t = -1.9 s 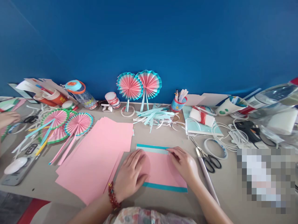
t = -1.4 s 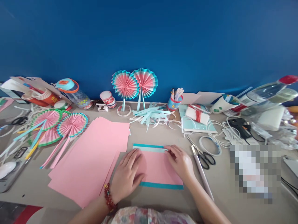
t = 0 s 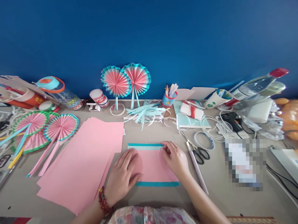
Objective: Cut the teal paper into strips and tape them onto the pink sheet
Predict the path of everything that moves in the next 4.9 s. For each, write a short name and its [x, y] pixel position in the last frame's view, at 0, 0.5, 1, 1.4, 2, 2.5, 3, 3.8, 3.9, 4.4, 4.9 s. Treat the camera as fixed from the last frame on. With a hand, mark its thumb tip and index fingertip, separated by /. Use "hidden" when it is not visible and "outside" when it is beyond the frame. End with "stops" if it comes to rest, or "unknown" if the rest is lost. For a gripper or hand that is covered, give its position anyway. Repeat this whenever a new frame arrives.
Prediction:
left hand: [139, 172]/[139, 156] [139, 173]/[139, 155] [139, 173]/[139, 156] [139, 172]/[139, 156] [139, 173]/[139, 156] [143, 176]/[138, 153] [137, 164]/[138, 153] [134, 149]/[136, 148] [133, 149]/[135, 148] stops
right hand: [165, 149]/[162, 146] [164, 148]/[162, 146] [165, 148]/[162, 145] [165, 148]/[162, 146] [165, 149]/[162, 145] [165, 149]/[161, 149] [165, 149]/[161, 149] [167, 151]/[163, 150] [167, 151]/[163, 151] [168, 157]/[163, 147] [168, 160]/[163, 149]

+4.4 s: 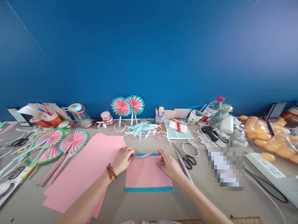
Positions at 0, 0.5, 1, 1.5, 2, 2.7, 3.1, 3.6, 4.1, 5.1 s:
light blue paper strip: [146, 155] [145, 154] [145, 147] [141, 147] stops
roll of white double-sided tape: [190, 149] [190, 149] [190, 149] [190, 149] [189, 148] [167, 163] [154, 171] [146, 162] [149, 164] [151, 166]
left hand: [132, 156]/[133, 158] [131, 155]/[133, 157] [136, 145]/[136, 144] [141, 165]/[143, 155] [142, 173]/[144, 159] [144, 163]/[148, 155] [148, 170]/[149, 173] [145, 169]/[144, 170] [137, 165]/[139, 165] [133, 164]/[132, 169]
right hand: [161, 163]/[156, 154] [161, 165]/[157, 156] [161, 165]/[158, 156] [161, 164]/[156, 159] [188, 152]/[187, 153] [180, 158]/[178, 161] [162, 166]/[160, 170] [149, 177]/[146, 177] [152, 179]/[149, 181] [155, 174]/[155, 177]

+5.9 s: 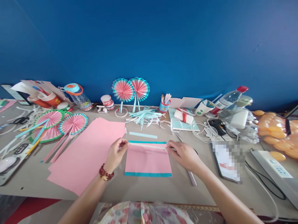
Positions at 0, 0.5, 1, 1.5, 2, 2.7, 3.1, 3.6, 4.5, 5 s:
roll of white double-sided tape: [173, 149] [173, 146] [179, 145] [177, 144] [176, 141] [174, 140] stops
right hand: [170, 147]/[171, 152] [169, 143]/[171, 148] [173, 143]/[176, 145] [171, 145]/[170, 147] [169, 144]/[168, 146] [169, 143]/[168, 146] stops

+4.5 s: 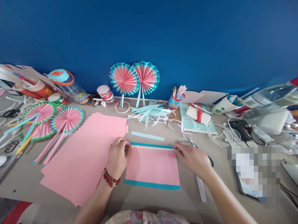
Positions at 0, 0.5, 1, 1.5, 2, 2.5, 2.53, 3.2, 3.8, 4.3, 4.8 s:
roll of white double-sided tape: [185, 144] [186, 145] [188, 145] [191, 147] [189, 147] [188, 147] [188, 147] [186, 146] [188, 148] [189, 148] [197, 154]
left hand: [128, 147]/[129, 147] [128, 147]/[129, 147] [128, 147]/[129, 147] [128, 147]/[129, 147] [128, 146]/[129, 147] [128, 146]/[129, 147] [128, 146]/[129, 147] [127, 147]/[128, 145] [135, 158]/[135, 145] [166, 185]/[173, 156] [167, 186]/[172, 157]
right hand: [178, 149]/[176, 151] [178, 150]/[176, 154] [179, 151]/[178, 155] [178, 153]/[178, 156] [179, 154]/[178, 158] [179, 154]/[178, 158] [179, 154]/[178, 158] [178, 153]/[178, 157] [178, 154]/[177, 157] [178, 155]/[177, 157] [182, 157]/[182, 159]

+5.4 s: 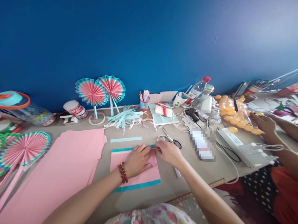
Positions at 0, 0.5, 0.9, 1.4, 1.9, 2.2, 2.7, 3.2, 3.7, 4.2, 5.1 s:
roll of white double-sided tape: [164, 141] [164, 142] [165, 143] [178, 138] [179, 131] [177, 124] [170, 124] [166, 130] [166, 130] [166, 130] [169, 128]
left hand: [153, 165]/[153, 152] [154, 166]/[152, 154] [156, 167]/[153, 154] [152, 165]/[154, 151] [125, 172]/[130, 161] [117, 173]/[122, 162] [114, 173]/[117, 163] [117, 175]/[118, 157] [124, 175]/[120, 154] [120, 177]/[113, 156] [114, 173]/[117, 161]
right hand: [158, 148]/[158, 150] [158, 149]/[157, 151] [158, 151]/[157, 153] [180, 145]/[172, 137] [177, 136]/[178, 122] [173, 129]/[170, 119] [169, 131]/[164, 127] [155, 157]/[147, 151] [147, 165]/[142, 152] [147, 165]/[141, 151] [170, 131]/[168, 131]

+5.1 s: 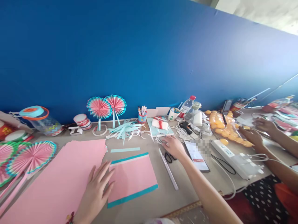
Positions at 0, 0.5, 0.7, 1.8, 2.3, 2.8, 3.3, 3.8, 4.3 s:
roll of white double-sided tape: [164, 139] [164, 143] [149, 150] [151, 174] [159, 172] stops
left hand: [113, 181]/[117, 170] [119, 172]/[123, 166] [131, 168]/[133, 160] [107, 184]/[105, 191] [111, 192]/[109, 199] [107, 194]/[107, 201] [107, 198]/[108, 201] stops
right hand: [165, 142]/[163, 142] [162, 147]/[160, 147] [153, 161]/[151, 163] [155, 180]/[159, 183] [157, 179]/[154, 177] [151, 182]/[152, 185] stops

